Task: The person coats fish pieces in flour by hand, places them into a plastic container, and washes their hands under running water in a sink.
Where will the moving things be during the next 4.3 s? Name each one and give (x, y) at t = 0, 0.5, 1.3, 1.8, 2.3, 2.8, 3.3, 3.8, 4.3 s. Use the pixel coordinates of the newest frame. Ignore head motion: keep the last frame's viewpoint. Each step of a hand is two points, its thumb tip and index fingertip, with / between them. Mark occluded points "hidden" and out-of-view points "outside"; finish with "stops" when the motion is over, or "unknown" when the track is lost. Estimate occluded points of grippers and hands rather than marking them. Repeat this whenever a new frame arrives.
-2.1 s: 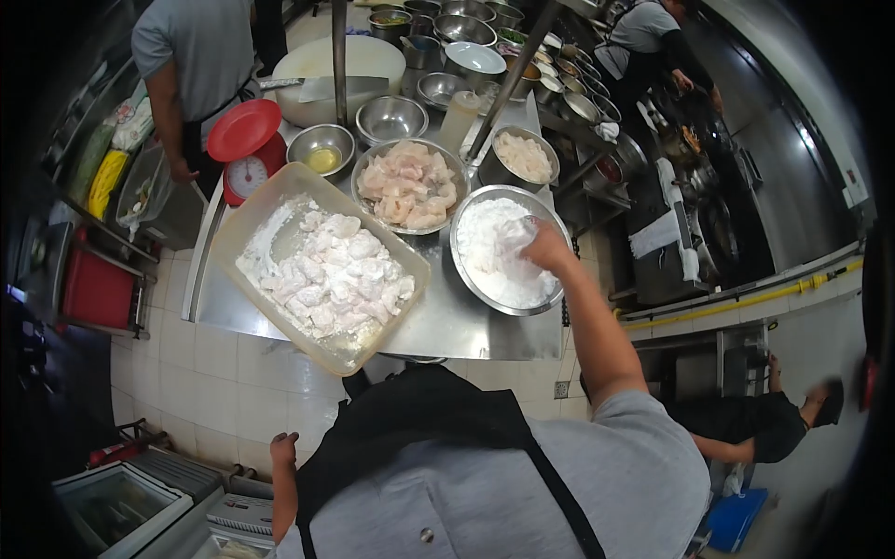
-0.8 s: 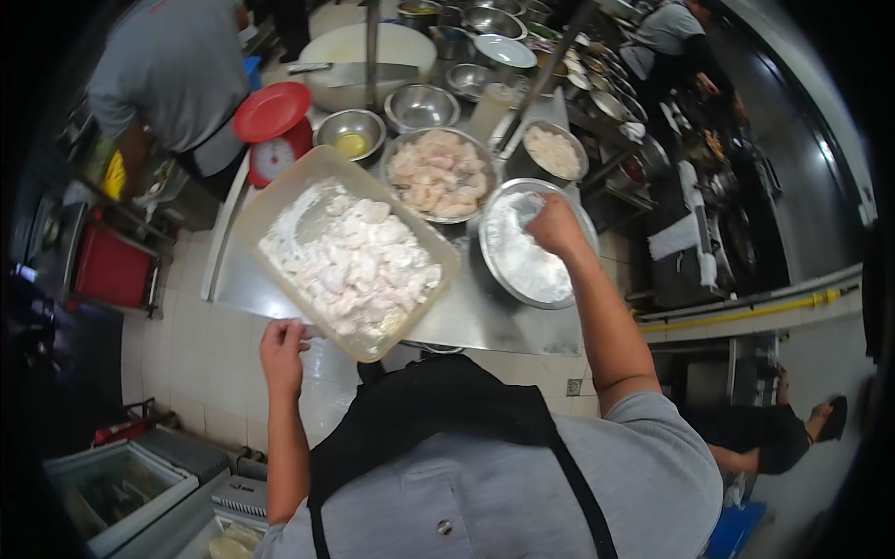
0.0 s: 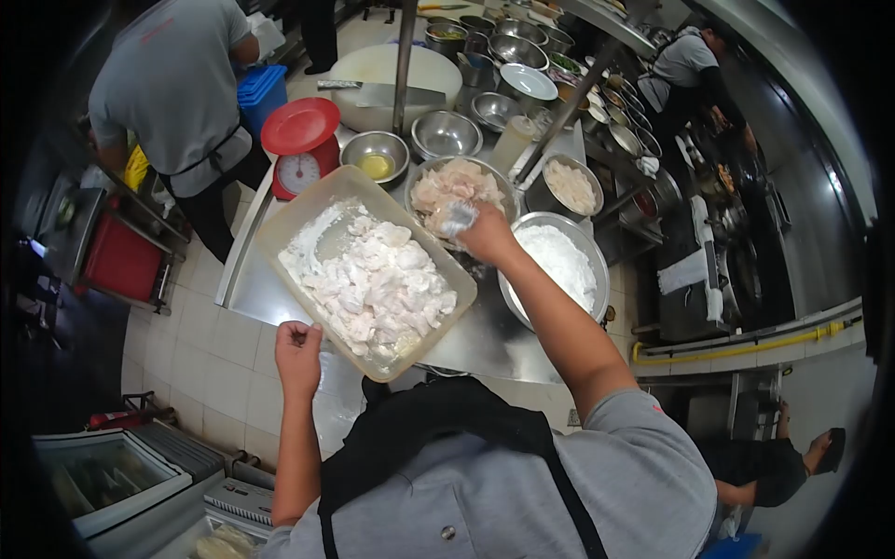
handful of fish pieces: hidden (437, 197) (568, 263) (532, 274) (529, 276) (534, 277) (543, 276) (535, 279) (557, 272)
left hand: (315, 326)/(308, 331) (337, 330)/(325, 336) (315, 339)/(312, 340) (292, 348)/(287, 347) (292, 350)/(285, 347) (291, 373)/(282, 373) (283, 383)/(274, 383) (287, 383)/(276, 380) (299, 394)/(287, 394)
right hand: (450, 236)/(456, 207) (439, 223)/(445, 185) (566, 255)/(553, 240) (531, 292)/(550, 252) (531, 287)/(536, 253) (546, 287)/(559, 245) (568, 275)/(569, 245) (560, 296)/(566, 254) (570, 275)/(570, 240)

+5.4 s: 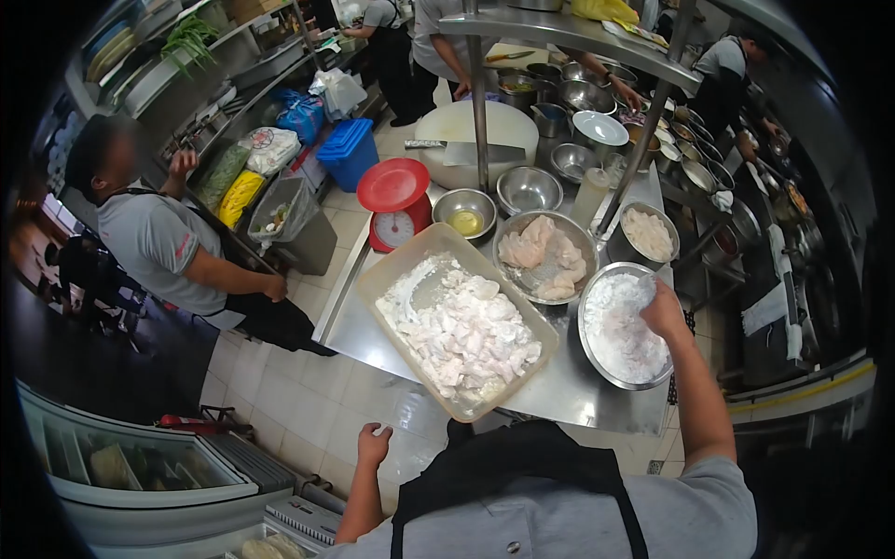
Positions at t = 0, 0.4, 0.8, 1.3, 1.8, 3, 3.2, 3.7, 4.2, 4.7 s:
right hand: (646, 310)/(643, 285) (641, 316)/(643, 295) (639, 357)/(645, 309) (610, 334)/(620, 300) (652, 344)/(656, 303) (626, 352)/(629, 305) (635, 332)/(644, 288) (639, 321)/(651, 291) (636, 340)/(638, 308) (620, 338)/(629, 304)

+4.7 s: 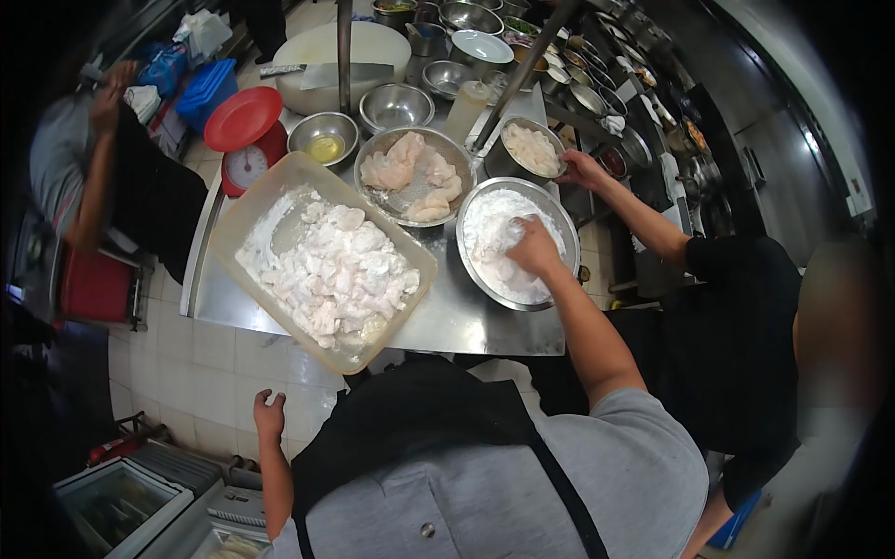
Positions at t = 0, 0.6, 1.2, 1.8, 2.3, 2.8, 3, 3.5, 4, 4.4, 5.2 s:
handful of fish pieces: (506, 252) (448, 216) (334, 233) (334, 233) (334, 233) hidden hidden hidden hidden hidden hidden
handful of fish pieces: (393, 164) (393, 164) (393, 164) (393, 164) (393, 164) (393, 164) (383, 173) (427, 166) (506, 257) (508, 246) (511, 248)
left hand: (280, 396)/(270, 393) (275, 380)/(265, 377) (277, 388)/(268, 385) (275, 392)/(265, 389) (273, 396)/(263, 394) (265, 346)/(263, 344) (268, 366)/(264, 364) (253, 360)/(254, 357) (253, 354)/(251, 349) (260, 369)/(255, 363) (262, 371)/(253, 366)
right hand: (507, 257)/(514, 221) (445, 211)/(435, 185) (535, 260)/(541, 249) (528, 236)/(544, 209) (503, 239)/(523, 206) (400, 178)/(405, 136) (390, 188)/(387, 151) (428, 149)/(416, 154) (530, 236)/(531, 217) (508, 247)/(520, 216) (524, 256)/(527, 216)

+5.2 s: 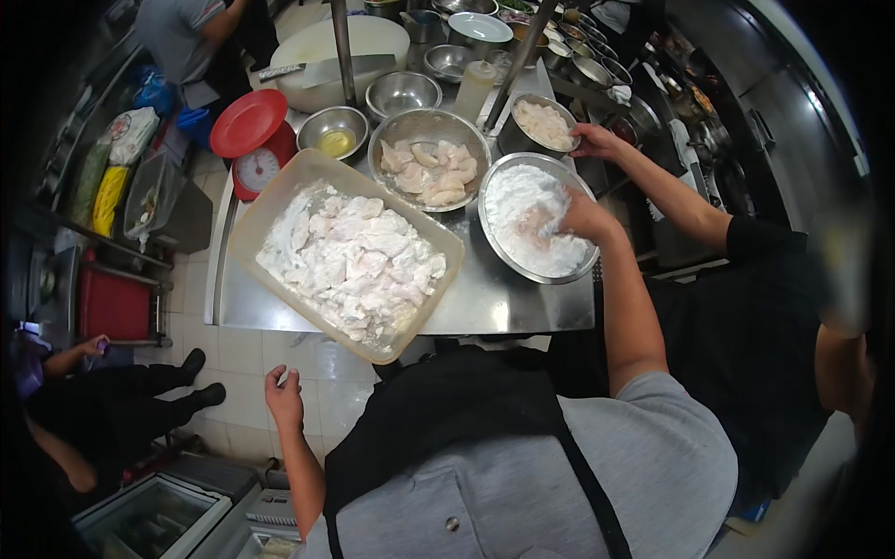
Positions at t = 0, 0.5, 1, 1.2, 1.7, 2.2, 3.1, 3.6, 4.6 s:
left hand: (293, 370)/(284, 366) (268, 358)/(262, 351) (192, 284)/(188, 273) (203, 282)/(198, 269) (214, 239)/(209, 225) (234, 216)/(215, 196) stops
right hand: (549, 231)/(547, 190) (524, 233)/(536, 208) (528, 231)/(550, 202) (530, 223)/(539, 203) (517, 217)/(540, 200) (518, 234)/(554, 218) (566, 194)/(580, 186) (542, 223)/(555, 202) (557, 207)/(576, 202)

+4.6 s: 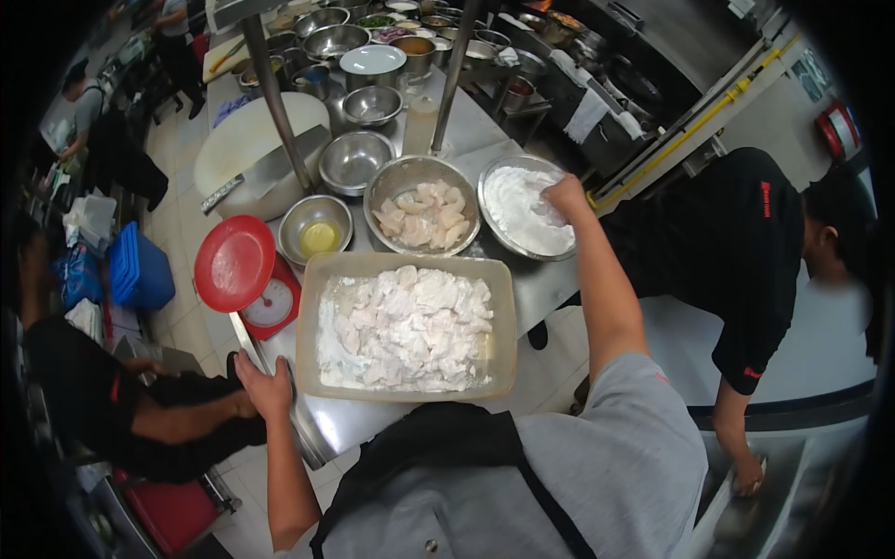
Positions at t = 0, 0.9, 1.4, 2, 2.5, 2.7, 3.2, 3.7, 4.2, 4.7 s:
handful of fish pieces: (422, 211) (405, 215) (488, 170) (512, 215) (521, 211) (530, 207) (518, 215) (533, 216) (535, 214) (527, 217)
right hand: (545, 193)/(553, 181) (407, 227)/(412, 202) (491, 160)/(476, 161) (523, 232)/(531, 207) (530, 205)/(528, 184) (539, 199)/(540, 177) (518, 223)/(521, 202) (544, 185)/(551, 175) (546, 184)/(555, 166) (530, 200)/(532, 190)

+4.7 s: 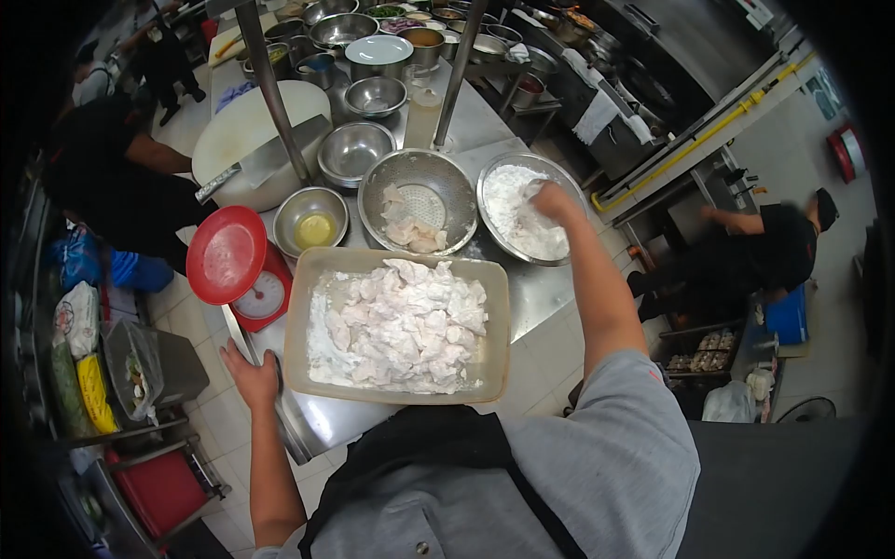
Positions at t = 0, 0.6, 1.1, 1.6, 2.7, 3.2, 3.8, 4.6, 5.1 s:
handful of fish pieces: (529, 218) (523, 214) (518, 212) (533, 214) (523, 215) (527, 205) (546, 197) (432, 288) (432, 288)
right hand: (533, 201)/(536, 191) (525, 225)/(526, 195) (516, 216)/(517, 190) (554, 195)/(560, 172) (521, 224)/(535, 193) (535, 215)/(533, 180) (548, 207)/(549, 180) (542, 191)/(539, 186) (528, 182)/(536, 172)

